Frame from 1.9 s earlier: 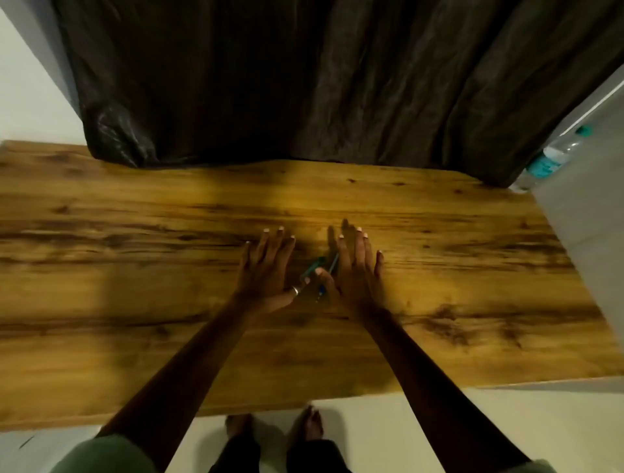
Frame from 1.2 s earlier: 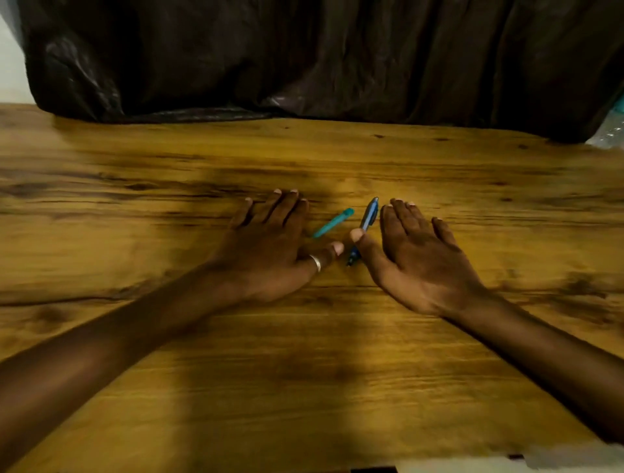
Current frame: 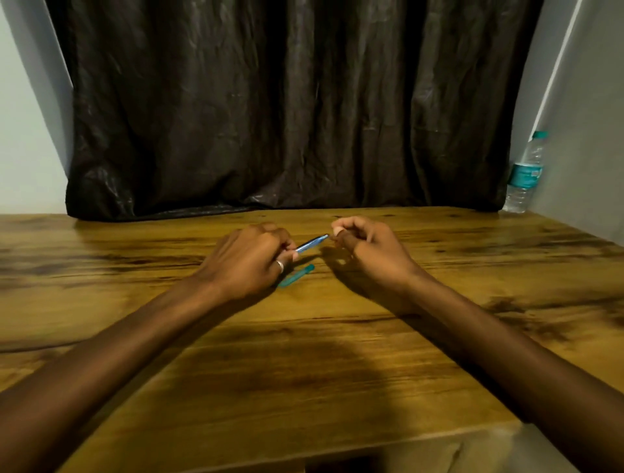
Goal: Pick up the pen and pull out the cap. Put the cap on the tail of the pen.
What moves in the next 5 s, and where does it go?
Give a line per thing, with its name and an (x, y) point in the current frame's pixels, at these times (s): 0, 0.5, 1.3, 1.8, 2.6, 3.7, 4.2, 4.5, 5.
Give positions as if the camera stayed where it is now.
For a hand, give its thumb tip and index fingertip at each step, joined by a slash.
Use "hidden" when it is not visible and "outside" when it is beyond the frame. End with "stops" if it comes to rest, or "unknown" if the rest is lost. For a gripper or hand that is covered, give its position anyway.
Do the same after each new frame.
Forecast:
blue mechanical pencil: (291, 254) (266, 252) (263, 256) (264, 258) (258, 250) (261, 252) (260, 252) (262, 252) (257, 242)
small dark pencil end cap: (325, 237) (302, 232) (322, 244) (321, 261) hidden (323, 263) (323, 263) (323, 263) hidden
tiny white pencil eraser: hidden hidden (299, 243) (299, 246) (296, 235) (333, 234) (334, 255) (334, 268) (334, 268)
left hand: (294, 248)/(293, 246) (281, 245)/(285, 236) (276, 250)/(280, 240) (277, 252)/(281, 241) (271, 244)/(276, 233) (273, 246)/(277, 234) (273, 247)/(277, 235) (274, 247)/(279, 236) (266, 238)/(268, 231)
right hand: (334, 230)/(327, 231) (305, 233)/(300, 226) (327, 243)/(320, 241) (325, 264)/(314, 249) (299, 237)/(293, 229) (334, 260)/(324, 244) (334, 267)/(322, 250) (338, 244)/(327, 237) (306, 268)/(293, 267)

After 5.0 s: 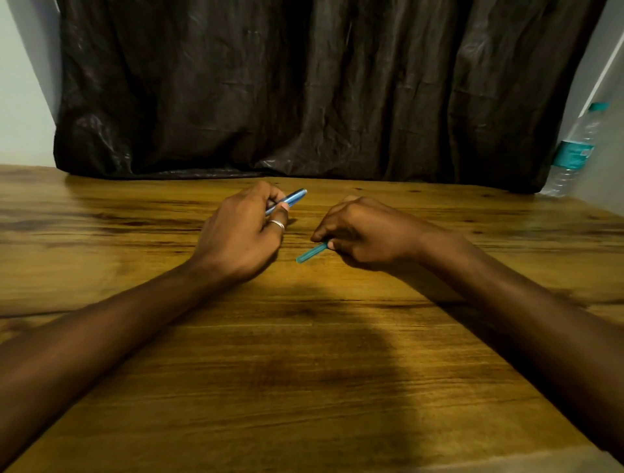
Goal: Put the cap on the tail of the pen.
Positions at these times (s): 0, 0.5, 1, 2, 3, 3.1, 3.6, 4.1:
blue mechanical pencil: (273, 209) (273, 209) (273, 218) (264, 213) (263, 209) (264, 210) (267, 212) (260, 199)
teal pencil lead case: (314, 252) (303, 234) (304, 215) (292, 209) (291, 204) (291, 205) (299, 207) (291, 199)
small teal lead case cap: (329, 232) (326, 221) (323, 211) (332, 203) (321, 239) stops
left hand: (284, 203)/(287, 195) (300, 210)/(296, 200) (298, 217)/(300, 216) (288, 210)/(287, 199) (286, 205)/(286, 197) (287, 206)/(286, 197) (292, 209)/(296, 206) (288, 200)/(292, 191)
right hand: (329, 242)/(312, 240) (317, 229)/(312, 227) (316, 213)/(309, 200) (336, 205)/(331, 203) (314, 239)/(317, 235) (315, 239)/(316, 235) (317, 197)/(312, 189) (315, 207)/(308, 197)

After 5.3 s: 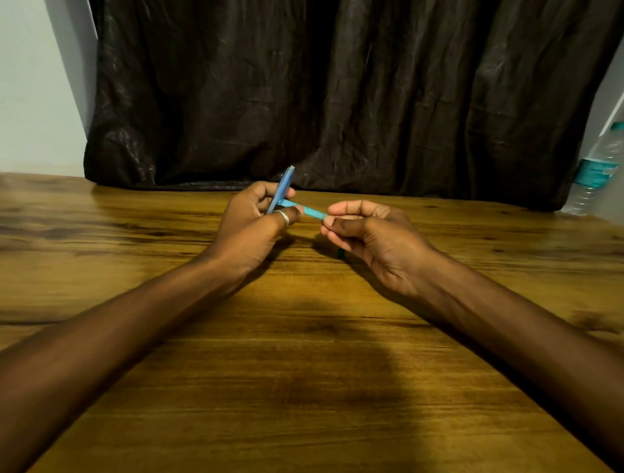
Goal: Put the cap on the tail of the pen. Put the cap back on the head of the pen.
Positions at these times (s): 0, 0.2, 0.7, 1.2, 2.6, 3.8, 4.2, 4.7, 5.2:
blue mechanical pencil: (275, 200) (275, 200) (274, 199) (275, 196) (282, 221) (283, 241) (285, 217) (287, 237) (283, 249)
teal pencil lead case: (305, 210) (305, 210) (303, 209) (303, 208) (313, 223) (311, 255) (300, 256) stops
left hand: (300, 210)/(295, 192) (299, 209)/(296, 191) (297, 206)/(298, 187) (297, 203)/(298, 177) (308, 226)/(310, 223) (314, 241)/(309, 251) (303, 208)/(314, 191) (302, 218)/(320, 208) (307, 229)/(326, 222)
right hand: (328, 225)/(330, 212) (329, 225)/(329, 211) (327, 231)/(322, 219) (322, 235)/(317, 223) (359, 212)/(359, 201) (371, 209)/(371, 196) (370, 206)/(370, 193) (368, 203)/(371, 189) (359, 202)/(363, 188)

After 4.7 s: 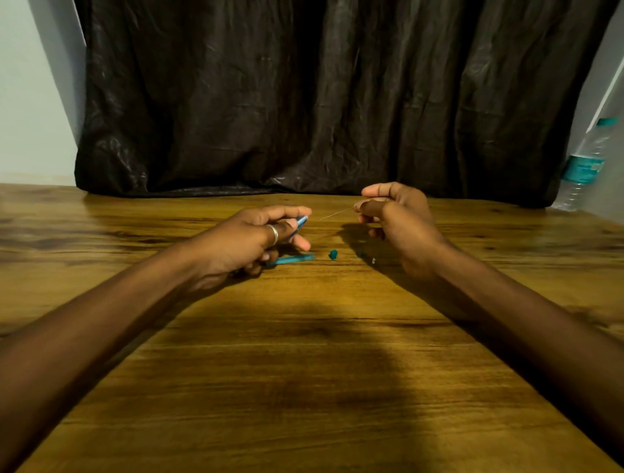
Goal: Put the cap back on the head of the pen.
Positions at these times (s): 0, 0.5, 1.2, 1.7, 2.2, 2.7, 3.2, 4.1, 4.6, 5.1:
blue mechanical pencil: (279, 241) (276, 253) (277, 253) (278, 254) (277, 255) (266, 240) (269, 248) (271, 230) stops
teal pencil lead case: (293, 259) (293, 259) (293, 259) (293, 259) (293, 259) (293, 259) (298, 258) (308, 232) stops
small teal lead case cap: (333, 255) (333, 255) (333, 255) (333, 255) (333, 255) (333, 255) (333, 255) (330, 222) (326, 221) (325, 228)
thin pencil lead: (337, 213) (332, 215) (326, 221) (318, 229) hidden hidden hidden hidden hidden hidden
left hand: (293, 222)/(312, 211) (298, 232)/(317, 225) (301, 231)/(320, 225) (305, 233)/(319, 226) (305, 233)/(316, 227) (295, 244)/(289, 254) (296, 254)/(285, 268) (299, 236)/(304, 236) stops
right hand: (359, 205)/(361, 190) (350, 204)/(354, 190) (340, 217)/(341, 201) (324, 227)/(326, 215) (329, 222)/(331, 212) (339, 220)/(334, 215) (334, 239)/(324, 235) (336, 225)/(333, 212) (330, 221)/(329, 209) (326, 231)/(327, 217)

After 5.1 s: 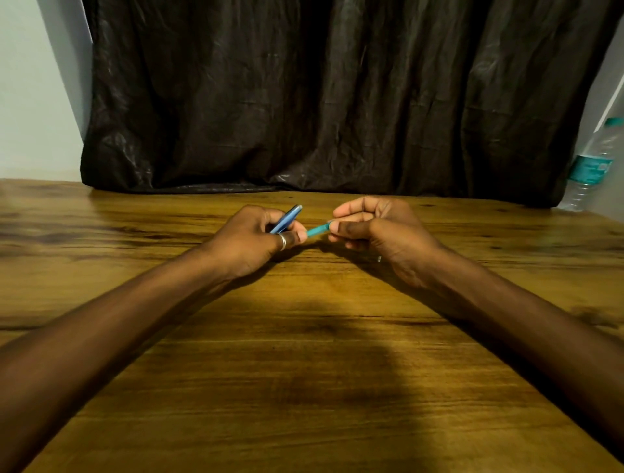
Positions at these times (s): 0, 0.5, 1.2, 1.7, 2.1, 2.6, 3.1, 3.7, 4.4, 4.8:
blue mechanical pencil: (278, 228) (280, 228) (291, 235) (295, 244) (294, 238) (302, 231) (308, 231) (319, 226) stops
teal pencil lead case: (314, 231) (317, 227) (324, 233) (326, 249) (332, 248) (321, 253) stops
small teal lead case cap: (331, 225) (335, 221) (335, 225) (332, 244) stops
tiny white pencil eraser: (379, 258) (379, 258) (379, 258) (379, 258) (379, 258) (379, 258) (379, 257) (341, 209) (336, 213) (336, 218)
left hand: (305, 232)/(309, 233) (310, 232)/(311, 229) (320, 237)/(311, 237) (321, 250)/(308, 257) (327, 240)/(302, 245) (326, 230)/(306, 221) (317, 228)/(315, 214) (317, 221)/(337, 209) (318, 221)/(336, 211) (318, 225)/(335, 218)
right hand: (332, 229)/(333, 214) (338, 221)/(338, 209) (358, 211)/(353, 204) (361, 208)/(353, 204) (358, 214)/(351, 214) (382, 254)/(377, 247) (378, 251)/(374, 249) (349, 213)/(344, 208) (341, 216)/(337, 211) (341, 219)/(337, 216)

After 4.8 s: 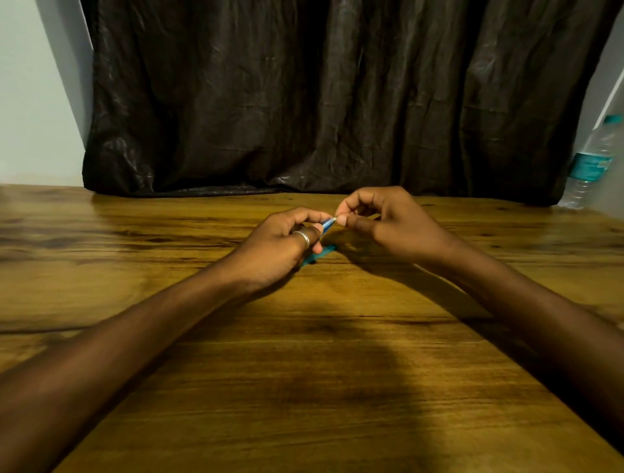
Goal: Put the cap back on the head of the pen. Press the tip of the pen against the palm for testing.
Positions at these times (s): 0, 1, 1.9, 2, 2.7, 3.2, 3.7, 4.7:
small dark pencil end cap: hidden hidden hidden hidden (343, 217) (337, 225) (334, 228) (336, 220)
tiny white pencil eraser: (335, 219) (336, 231) (325, 229) (325, 229) (330, 225) (333, 227) hidden hidden
left hand: (317, 226)/(334, 219) (322, 235)/(342, 231) (310, 231)/(324, 225) (310, 231)/(324, 226) (314, 230)/(327, 232) (318, 232)/(332, 234) (319, 234)/(329, 243) (317, 228)/(327, 243)
right hand: (341, 220)/(336, 217) (339, 230)/(336, 233) (359, 242)/(352, 239) (359, 247)/(351, 243) (353, 225)/(347, 213) (343, 229)/(342, 217) (340, 232)/(337, 220) (339, 218)/(333, 219)

